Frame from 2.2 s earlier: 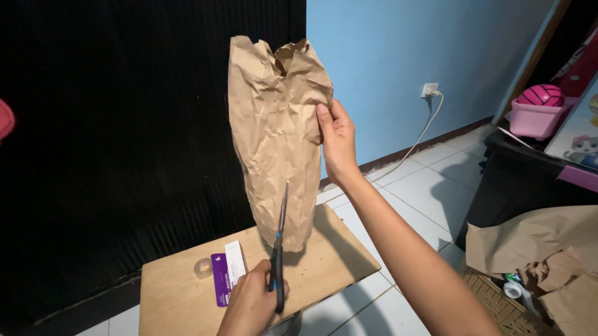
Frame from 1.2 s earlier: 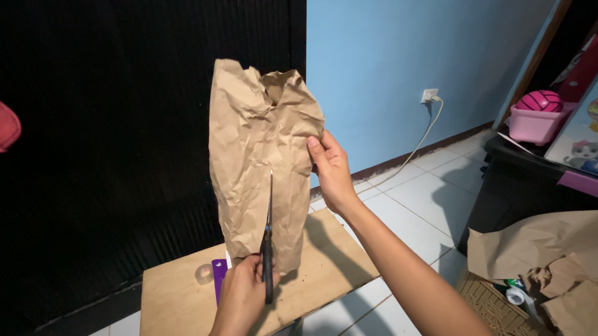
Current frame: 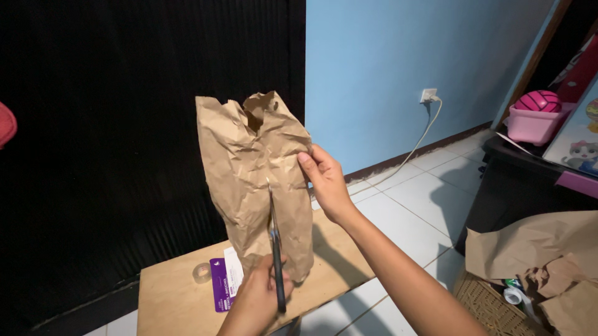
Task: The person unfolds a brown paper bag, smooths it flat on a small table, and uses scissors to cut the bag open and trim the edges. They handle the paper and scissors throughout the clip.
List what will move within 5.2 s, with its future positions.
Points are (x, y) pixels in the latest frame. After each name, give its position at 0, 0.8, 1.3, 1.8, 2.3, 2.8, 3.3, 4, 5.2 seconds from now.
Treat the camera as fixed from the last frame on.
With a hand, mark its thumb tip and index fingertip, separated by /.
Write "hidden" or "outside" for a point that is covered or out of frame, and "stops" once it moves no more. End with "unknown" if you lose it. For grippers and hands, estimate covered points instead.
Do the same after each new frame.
brown paper bag: (259, 182) (251, 191) (253, 192) (266, 209) (275, 234) (302, 256) (300, 257) (302, 263) (304, 240)
black and blue scissors: (276, 243) (262, 216) (263, 202) (253, 205) (197, 267) (183, 289) (188, 294) (206, 288) (206, 288)
left hand: (290, 281)/(285, 256) (275, 253)/(273, 246) (279, 238)/(277, 233) (274, 238)/(273, 239) (203, 295)/(192, 312) (188, 314)/(175, 327) (195, 316)/(179, 319) (306, 274)/(294, 249) (246, 199)/(246, 199)
right hand: (302, 156)/(291, 154) (291, 169)/(284, 172) (293, 172)/(284, 173) (305, 169)/(297, 170) (330, 178)/(319, 175) (331, 197)/(322, 197) (331, 195)/(326, 199) (332, 211)/(356, 194) (366, 153)/(358, 159)

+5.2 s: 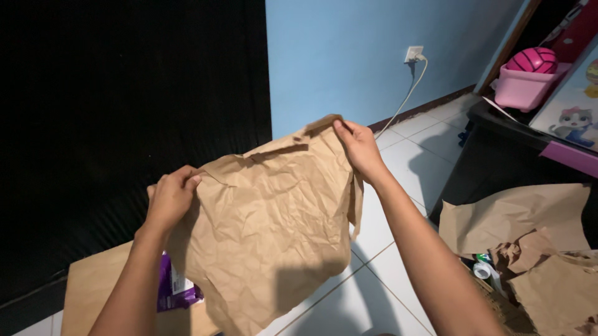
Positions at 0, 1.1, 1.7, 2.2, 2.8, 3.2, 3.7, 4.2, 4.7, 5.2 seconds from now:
brown paper bag: (266, 224) (253, 234) (256, 231) (289, 217) (232, 229) (244, 238) (243, 243) (256, 248) (253, 259) (247, 253)
purple and white box: (178, 283) (178, 283) (178, 283) (178, 283) (178, 283) (178, 283) (151, 282) (164, 286) stops
left hand: (197, 178)/(200, 178) (252, 133)/(252, 135) (244, 130)/(246, 131) (268, 235)/(253, 210) (241, 256)/(231, 231) (242, 254)/(229, 227) (217, 259)/(199, 237) (238, 242)/(233, 223) (275, 268)/(255, 243) (271, 271)/(254, 236)
right hand: (337, 123)/(329, 129) (268, 112)/(264, 114) (280, 123)/(279, 109) (312, 118)/(316, 123) (230, 208)/(235, 192) (266, 255)/(269, 227) (267, 264)/(274, 230) (262, 265)/(275, 237) (267, 232)/(279, 208) (281, 224)/(298, 206)

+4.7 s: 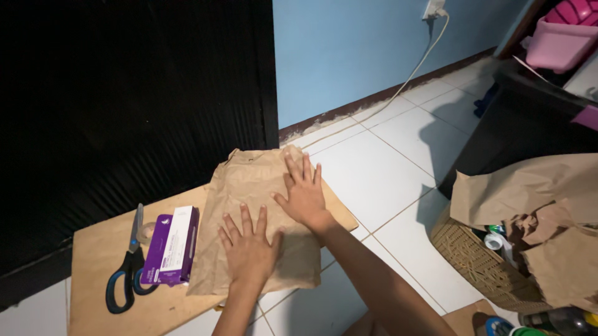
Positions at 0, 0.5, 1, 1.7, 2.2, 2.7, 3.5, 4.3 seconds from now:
brown paper bag: (259, 222) (253, 216) (256, 202) (229, 211) (234, 209) (244, 204) (251, 205) (251, 208)
purple and white box: (171, 247) (171, 247) (166, 245) (97, 254) stops
left hand: (282, 232)/(261, 206) (277, 234)/(260, 200) (268, 237)/(259, 213) (264, 230)/(255, 207) (270, 234)/(265, 210) (264, 234)/(261, 209) (261, 236)/(248, 212) (210, 238)/(183, 222)
right hand: (273, 196)/(285, 173) (288, 188)/(305, 171) (290, 206)/(302, 184) (293, 202)/(298, 181) (325, 173)/(328, 184) (322, 183)/(324, 193) (264, 213)/(269, 190) (264, 216)/(270, 191)

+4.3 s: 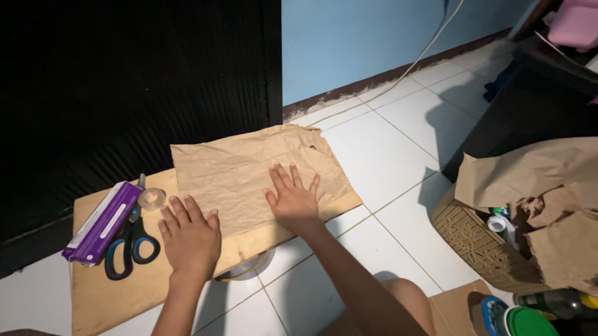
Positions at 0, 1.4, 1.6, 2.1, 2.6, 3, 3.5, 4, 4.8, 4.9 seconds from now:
brown paper bag: (254, 184) (257, 190) (252, 200) (250, 206) (256, 207) (253, 208) (257, 202) (254, 205) stops
left hand: (214, 212)/(186, 196) (252, 200)/(237, 177) (252, 211)/(236, 187) (267, 188)/(261, 167) (234, 180)/(222, 160) (234, 181)/(221, 160) (239, 181)/(219, 160) (231, 180)/(220, 160) (265, 201)/(255, 178) (263, 211)/(254, 186)
right hand: (267, 193)/(274, 168) (290, 205)/(296, 177) (284, 200)/(294, 182) (271, 185)/(275, 163) (261, 188)/(262, 166) (315, 153)/(317, 151) (309, 125)/(315, 138) (262, 174)/(258, 163) (282, 168)/(292, 146) (283, 167)/(293, 145)

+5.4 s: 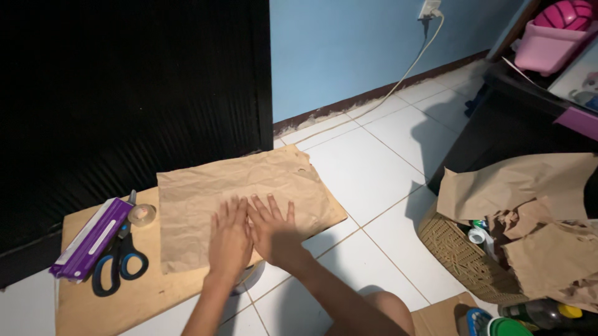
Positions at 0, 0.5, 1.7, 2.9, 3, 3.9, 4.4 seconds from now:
brown paper bag: (243, 207) (245, 206) (257, 173) (252, 217) (247, 219) (246, 215) (243, 222)
left hand: (247, 223)/(240, 197) (229, 228)/(203, 206) (171, 193)/(175, 197) (197, 183)/(187, 161) (231, 192)/(221, 174) (234, 185)/(221, 170) (246, 185)/(234, 167)
right hand: (251, 226)/(248, 202) (291, 205)/(296, 183) (347, 131)/(335, 126) (309, 162)/(319, 146) (282, 169)/(278, 153) (254, 189)/(255, 168) (259, 186)/(261, 165)

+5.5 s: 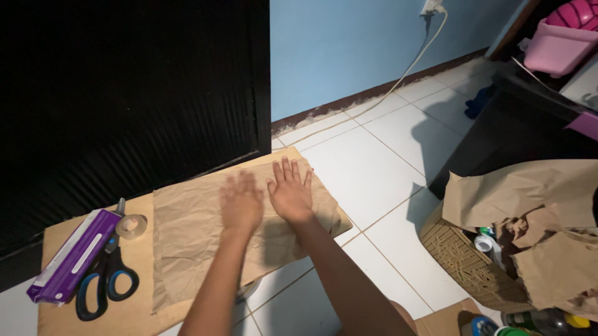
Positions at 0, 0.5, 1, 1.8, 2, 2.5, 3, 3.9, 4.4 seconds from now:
brown paper bag: (240, 227) (240, 228) (237, 220) (234, 215) (234, 212) stops
left hand: (259, 190)/(248, 172) (205, 193)/(186, 177) (258, 199)/(247, 183) (239, 214)/(220, 199) (253, 221)/(238, 202) (216, 229)/(198, 206) (248, 230)/(236, 207) (211, 239)/(188, 217) (225, 233)/(209, 211)
right hand: (269, 181)/(277, 161) (265, 181)/(279, 160) (255, 202)/(256, 181) (255, 233)/(259, 206) (253, 224)/(256, 200) (285, 209)/(294, 186) (254, 231)/(253, 206) (223, 237)/(221, 209) (255, 203)/(266, 178)

